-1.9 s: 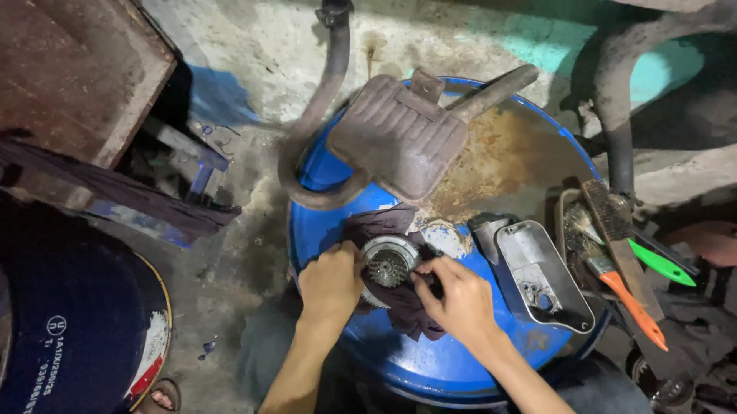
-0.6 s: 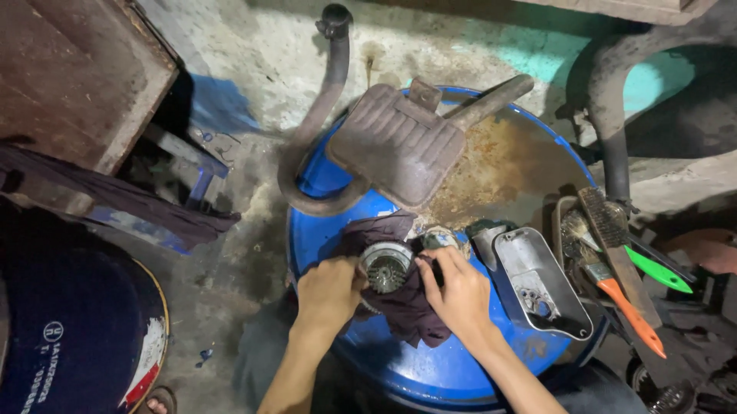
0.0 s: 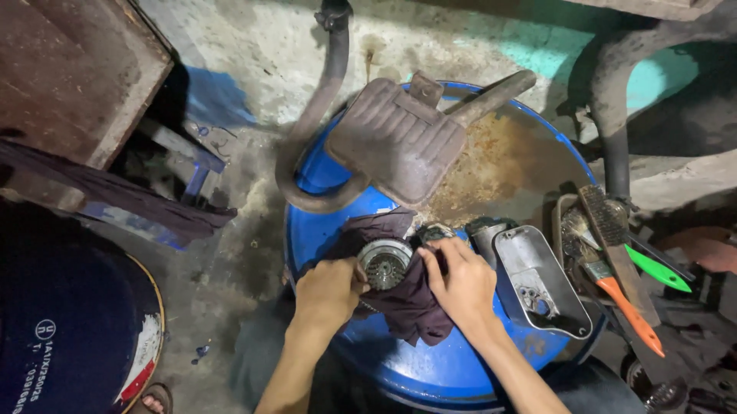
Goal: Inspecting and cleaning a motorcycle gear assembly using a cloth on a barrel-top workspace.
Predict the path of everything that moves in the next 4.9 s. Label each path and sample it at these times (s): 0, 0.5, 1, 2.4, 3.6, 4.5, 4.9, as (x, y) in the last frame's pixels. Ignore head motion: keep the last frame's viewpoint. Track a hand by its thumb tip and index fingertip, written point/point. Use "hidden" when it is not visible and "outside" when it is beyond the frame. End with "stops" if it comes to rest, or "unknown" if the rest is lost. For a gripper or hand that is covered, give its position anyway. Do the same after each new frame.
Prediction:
silver metal gear assembly: (385, 268) (383, 269) (384, 269) (383, 272) (385, 270) (384, 275) (382, 283)
left hand: (360, 284)/(359, 283) (347, 267)/(346, 258) (350, 271)/(345, 249) (352, 279)/(361, 266) (349, 287)/(354, 279) (387, 312)/(378, 314) (355, 272)/(367, 244)
right hand: (423, 252)/(429, 250) (416, 271)/(418, 266) (412, 256)/(412, 252) (392, 248)/(392, 250) (418, 271)/(427, 277) (367, 242)/(373, 243) (416, 256)/(411, 266)

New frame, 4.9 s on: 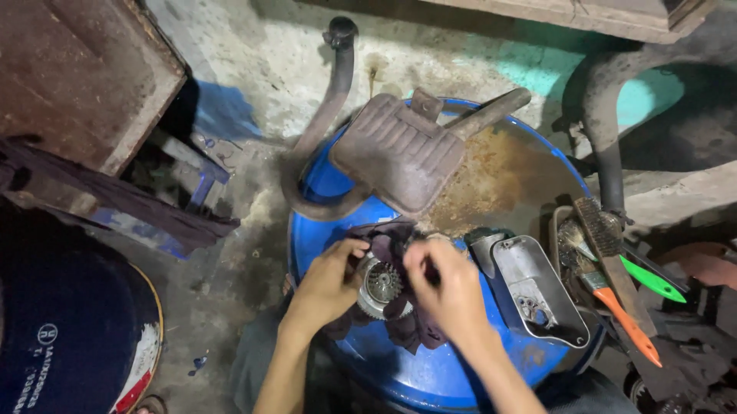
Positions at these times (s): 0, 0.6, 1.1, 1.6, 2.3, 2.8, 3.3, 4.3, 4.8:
dark purple cleaning cloth: (412, 316) (407, 258) (412, 262) (414, 265) (409, 263) (406, 263) (411, 269) stops
left hand: (358, 275)/(370, 248) (374, 242)/(371, 249) (385, 253)/(381, 235) (384, 257)/(384, 233) (354, 266)/(361, 242) (351, 281)/(349, 259) (359, 272)/(355, 254) (355, 277)/(353, 255) (354, 293)/(360, 268)
right hand: (417, 259)/(412, 268) (406, 316)/(413, 279) (390, 317)/(402, 302) (407, 318)/(408, 307) (406, 299)/(413, 294) (412, 285)/(418, 280) (410, 306)/(416, 296) (410, 296)/(417, 289) (411, 299)/(414, 293)

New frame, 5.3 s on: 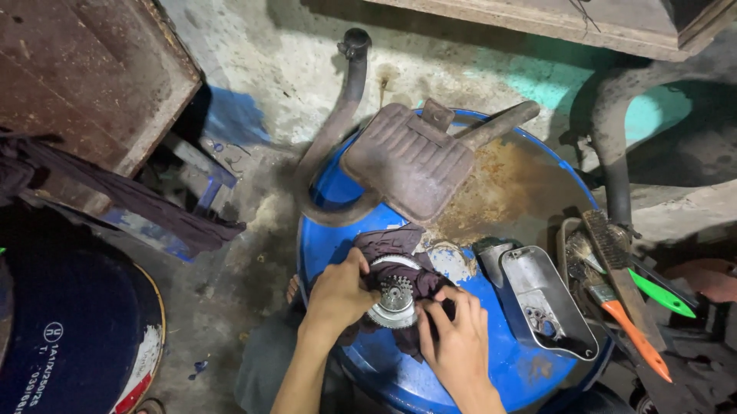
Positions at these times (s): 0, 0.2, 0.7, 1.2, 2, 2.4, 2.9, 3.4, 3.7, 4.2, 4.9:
dark purple cleaning cloth: (424, 281) (422, 280) (422, 282) (424, 279) (430, 287) (428, 289) (426, 290) (423, 281) (424, 280) (426, 293) (426, 296)
left hand: (372, 298)/(365, 277) (369, 296)/(362, 276) (370, 278)/(370, 260) (377, 273)/(373, 262) (361, 302)/(367, 282) (374, 292)/(359, 285) (370, 292)/(360, 295) (373, 277)/(367, 263) (370, 284)/(370, 290) (370, 303)/(365, 310) (367, 301)/(361, 306)
right hand: (420, 312)/(424, 304) (419, 312)/(424, 304) (411, 336)/(412, 324) (400, 340)/(400, 333) (426, 317)/(431, 312) (418, 323)/(421, 318) (416, 321)/(419, 316) (405, 335)/(406, 327) (405, 334)/(408, 329) (415, 325)/(420, 324) (414, 329)/(419, 326)

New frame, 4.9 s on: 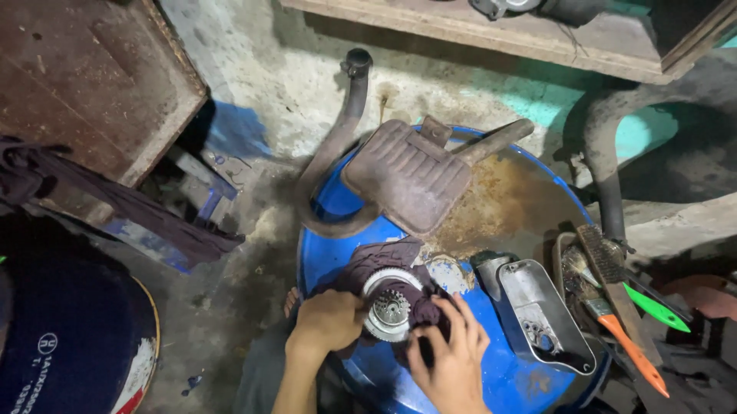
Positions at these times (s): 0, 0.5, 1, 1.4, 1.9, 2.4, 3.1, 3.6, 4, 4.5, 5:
dark purple cleaning cloth: (424, 307) (423, 295) (420, 300) (421, 293) (415, 296) (422, 298) (428, 296) (424, 293) (424, 291) (422, 287) (424, 292)
left hand: (366, 311)/(360, 317) (370, 298)/(371, 296) (364, 309)/(362, 313) (366, 291)/(365, 292) (378, 286)/(374, 287) (390, 277)/(390, 271) (392, 281)/(391, 261) (361, 277)/(373, 261) (360, 280)/(367, 264) (371, 307)/(369, 290) (368, 296)/(370, 285)
right hand: (413, 340)/(417, 337) (397, 352)/(402, 352) (407, 342)/(414, 340) (396, 355)/(403, 351) (426, 312)/(429, 303) (444, 300)/(448, 282) (417, 340)/(411, 331) (423, 330)/(415, 317) (424, 330)/(421, 313) (430, 324)/(420, 304) (430, 336)/(419, 314)

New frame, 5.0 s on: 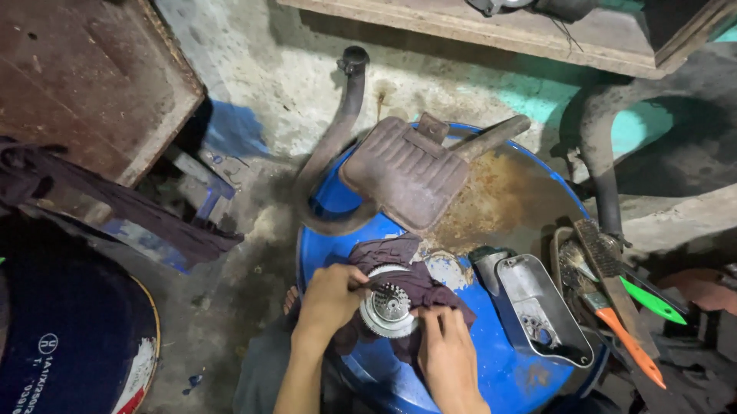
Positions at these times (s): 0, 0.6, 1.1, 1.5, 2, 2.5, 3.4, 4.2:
left hand: (366, 293)/(369, 282) (385, 281)/(393, 265) (380, 282)/(383, 273) (358, 299)/(364, 286) (368, 295)/(367, 288) (367, 310)/(370, 309) (367, 288)/(376, 279) (358, 309)/(363, 301)
right hand: (429, 332)/(417, 311) (402, 343)/(398, 332) (397, 340)/(396, 331) (415, 326)/(413, 315) (419, 324)/(418, 313) (417, 316)/(418, 304) (401, 347)/(395, 333) (422, 323)/(420, 309)

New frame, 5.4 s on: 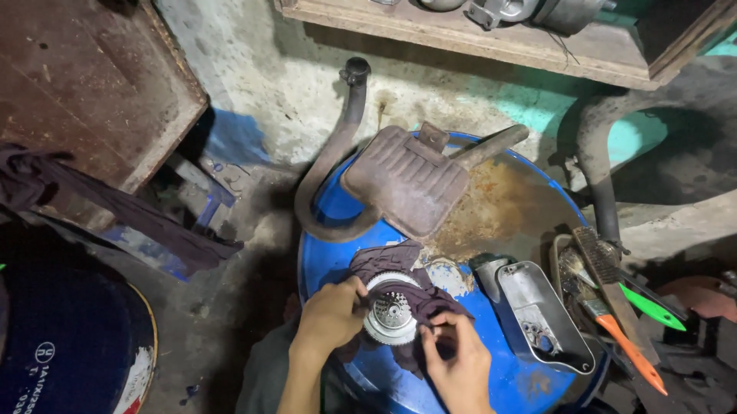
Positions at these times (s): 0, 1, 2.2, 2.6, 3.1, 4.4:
left hand: (363, 308)/(366, 299) (391, 265)/(379, 268) (366, 291)/(346, 291) (354, 328)/(349, 330) (362, 301)/(358, 303) (369, 330)/(354, 328)
right hand: (424, 330)/(436, 323) (393, 357)/(413, 378) (417, 352)/(427, 376) (431, 303)/(452, 316) (436, 345)/(461, 352) (422, 337)/(429, 355)

